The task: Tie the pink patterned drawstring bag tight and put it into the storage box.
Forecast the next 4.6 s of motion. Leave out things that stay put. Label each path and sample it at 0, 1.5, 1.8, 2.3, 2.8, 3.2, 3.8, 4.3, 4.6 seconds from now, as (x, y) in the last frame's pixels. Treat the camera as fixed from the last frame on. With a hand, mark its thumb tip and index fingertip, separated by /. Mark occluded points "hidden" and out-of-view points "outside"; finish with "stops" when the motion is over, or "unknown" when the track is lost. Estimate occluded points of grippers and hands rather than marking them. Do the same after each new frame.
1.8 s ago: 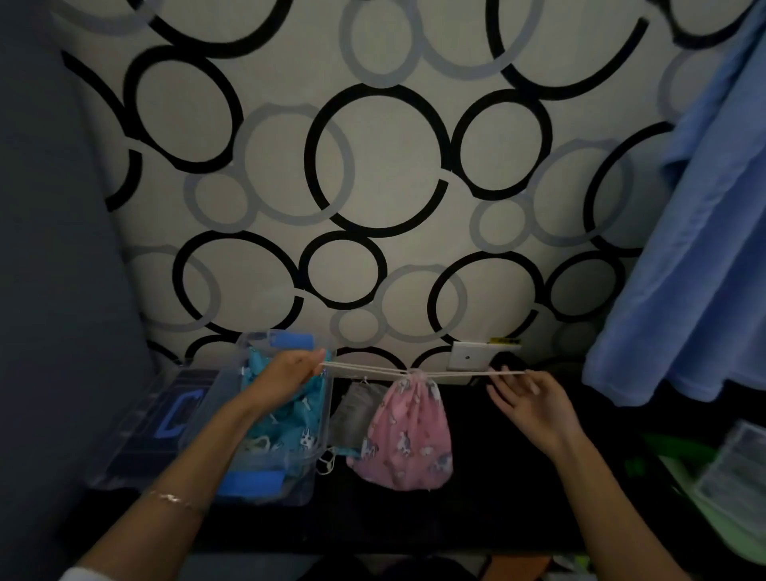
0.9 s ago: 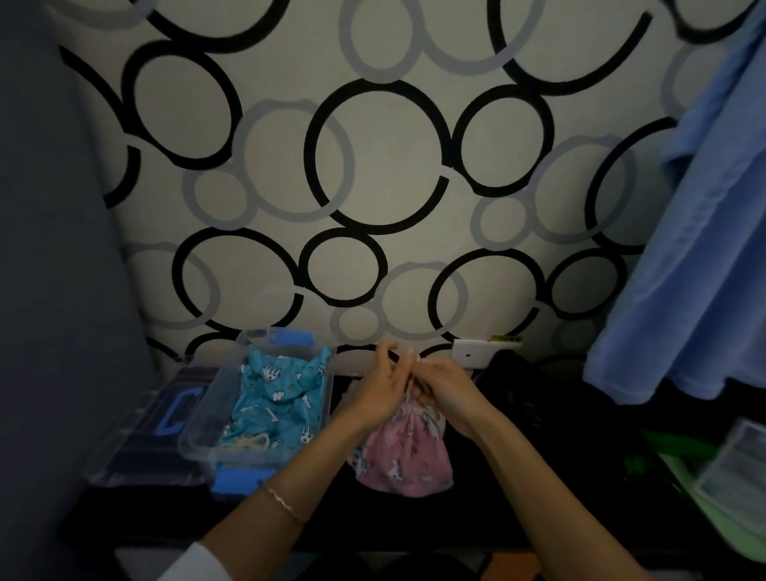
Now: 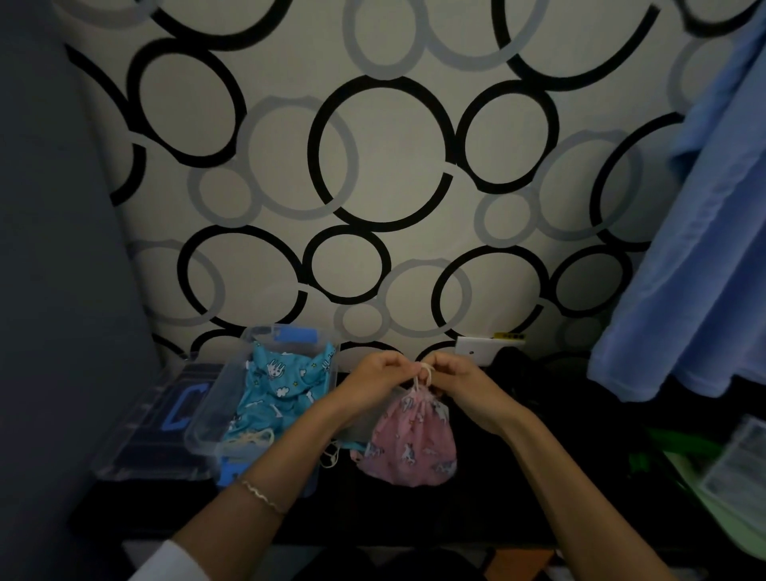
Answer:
left hand: (421, 365)/(423, 379) (425, 345)/(425, 368) (425, 356)/(422, 364) (420, 382)/(419, 389) (416, 378)/(412, 388) (414, 371)/(415, 377) (421, 370)/(422, 380) (424, 381)/(419, 392) (406, 386)/(406, 389)
right hand: (413, 373)/(417, 380) (407, 373)/(426, 396) (417, 366)/(421, 389) (414, 369)/(411, 380) (415, 382)/(406, 380) (415, 378)/(406, 385) (415, 376)/(415, 382) (422, 381)/(439, 402) (445, 385)/(460, 400)

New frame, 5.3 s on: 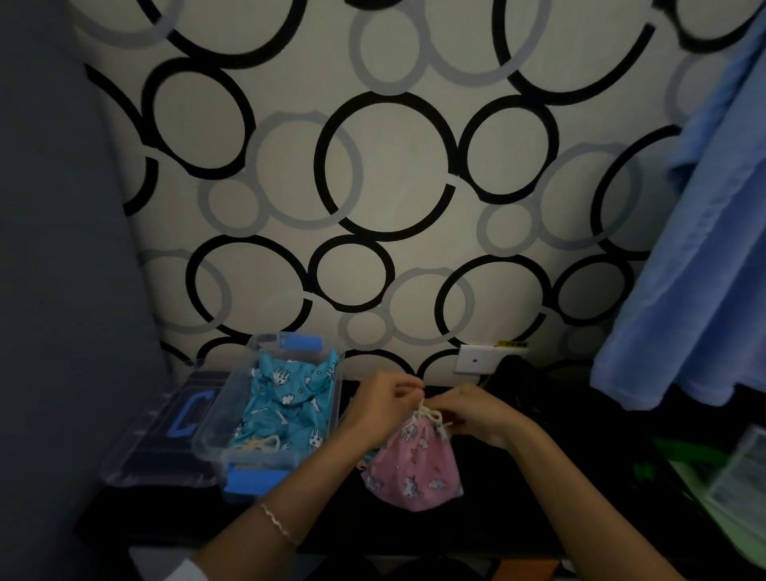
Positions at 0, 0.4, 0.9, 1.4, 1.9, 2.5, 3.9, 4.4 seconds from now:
pink patterned drawstring bag: (413, 465) (413, 466) (412, 465) (411, 463) (411, 466) (412, 479) (413, 456) (410, 449)
left hand: (423, 393)/(426, 384) (427, 396)/(430, 386) (420, 399)/(420, 381) (417, 386)/(430, 378) (420, 393)/(430, 382) (422, 417)/(415, 404) (417, 392)/(425, 394) (403, 373)/(399, 393)
right hand: (417, 407)/(416, 420) (419, 413)/(410, 415) (421, 403)/(420, 399) (423, 399)/(413, 425) (410, 407)/(401, 414) (414, 414)/(412, 417) (431, 383)/(436, 396) (414, 403)/(423, 410)

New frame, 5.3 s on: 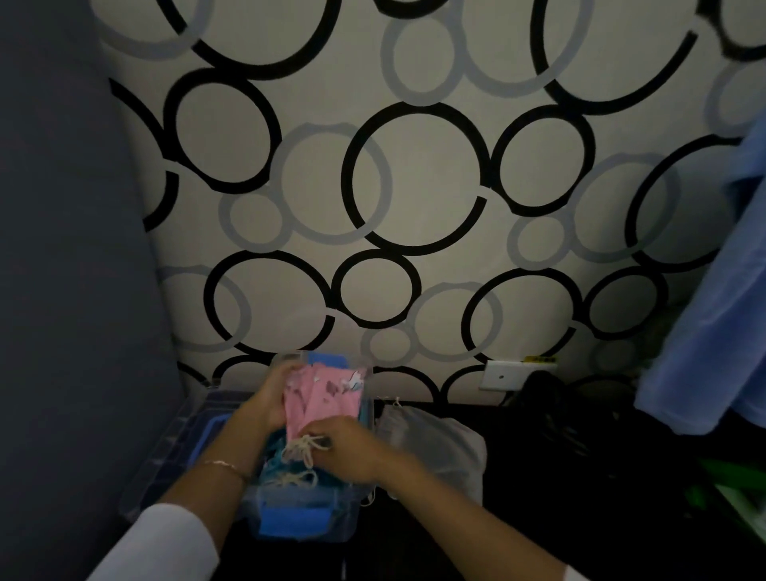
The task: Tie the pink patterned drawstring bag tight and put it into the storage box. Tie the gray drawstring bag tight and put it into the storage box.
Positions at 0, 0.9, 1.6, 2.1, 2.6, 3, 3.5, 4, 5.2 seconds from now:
pink patterned drawstring bag: (323, 401) (314, 418) (368, 458) stops
gray drawstring bag: (438, 447) (438, 447) (467, 451) (485, 462) (555, 472) (503, 479) (506, 495) (508, 499) (539, 554)
left hand: (312, 368)/(330, 376) (309, 478)/(299, 454) (392, 417)/(389, 410) (413, 436)/(416, 410) (459, 413)/(461, 429) (433, 416)/(435, 425) (426, 416)/(385, 438) (341, 412)/(309, 432) (447, 390)/(461, 417)
right hand: (310, 452)/(304, 450) (310, 453)/(308, 407) (399, 486)/(417, 459) (473, 410)/(473, 424) (518, 394)/(510, 412) (470, 456)/(477, 443) (514, 408)/(514, 433) (536, 402)/(543, 410) (451, 408)/(458, 437)

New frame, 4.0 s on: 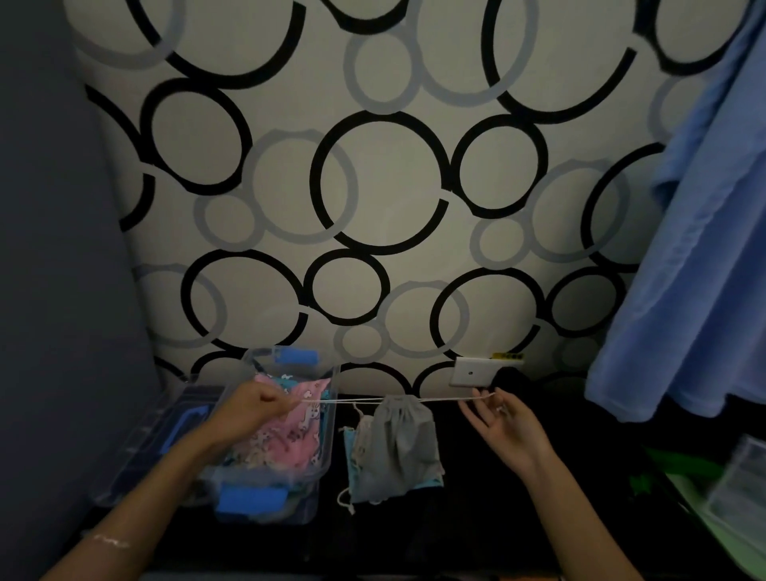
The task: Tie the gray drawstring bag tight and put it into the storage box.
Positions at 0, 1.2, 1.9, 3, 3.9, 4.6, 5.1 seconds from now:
gray drawstring bag: (397, 450) (408, 490) (408, 479) (401, 469) (399, 451) (398, 460) (392, 459)
left hand: (301, 400)/(268, 416) (403, 379)/(415, 405) (409, 390)/(408, 419) (412, 397)/(384, 409) (378, 376)/(370, 396) (373, 379)/(385, 372) (382, 406)/(380, 369)
right hand: (488, 392)/(492, 399) (400, 394)/(404, 420) (426, 378)/(424, 389) (414, 407)/(407, 416) (502, 339)/(471, 363) (469, 359)/(427, 396) (454, 420)/(415, 429)

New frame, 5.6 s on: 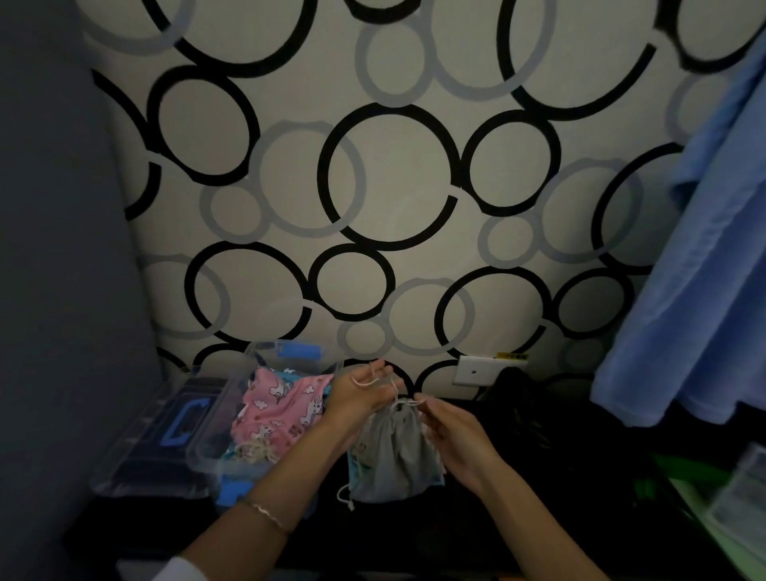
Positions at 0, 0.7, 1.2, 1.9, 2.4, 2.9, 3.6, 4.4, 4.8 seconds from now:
left hand: (396, 393)/(385, 367) (410, 392)/(396, 349) (404, 374)/(403, 377) (418, 412)/(413, 419) (387, 409)/(361, 427) (417, 408)/(415, 411) (413, 398)/(412, 404) (408, 392)/(402, 407) (412, 390)/(407, 404)
right hand: (422, 402)/(409, 402) (400, 403)/(402, 418) (406, 394)/(403, 408) (408, 395)/(411, 404) (407, 395)/(412, 406) (411, 394)/(416, 397) (412, 400)/(411, 415) (407, 398)/(421, 397) (409, 401)/(407, 403)

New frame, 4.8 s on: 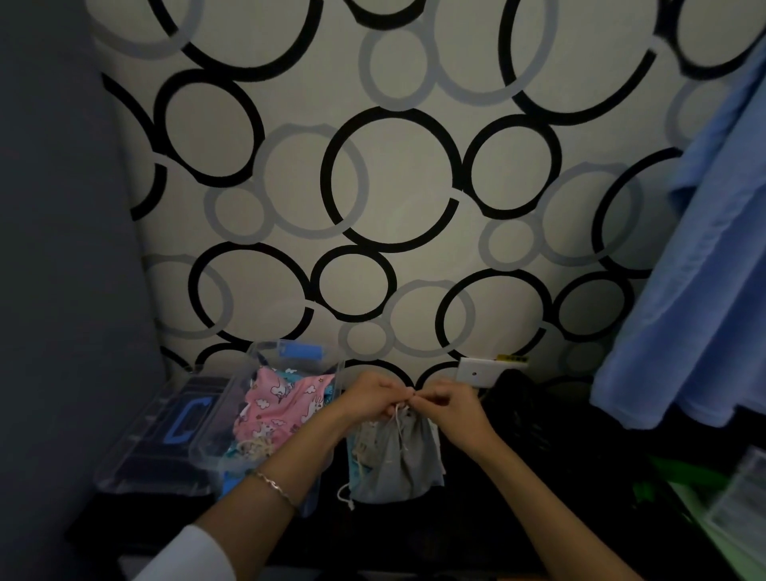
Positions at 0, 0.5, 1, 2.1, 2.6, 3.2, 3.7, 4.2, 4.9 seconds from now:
gray drawstring bag: (400, 459) (398, 455) (400, 465) (401, 476) (400, 477) (400, 479) (401, 485) stops
left hand: (413, 391)/(408, 404) (393, 391)/(389, 400) (409, 409)/(413, 411) (414, 392)/(425, 380) (412, 392)/(421, 380) (422, 408)/(412, 378) (420, 412)/(407, 422) (415, 432)/(400, 438) (419, 427)/(413, 439)
right hand: (410, 402)/(408, 403) (438, 402)/(438, 414) (407, 404)/(437, 418) (405, 411)/(416, 432) (398, 428)/(411, 434) (408, 431)/(413, 434) (412, 428)/(412, 424) (412, 434)/(399, 434) (418, 432)/(421, 444)

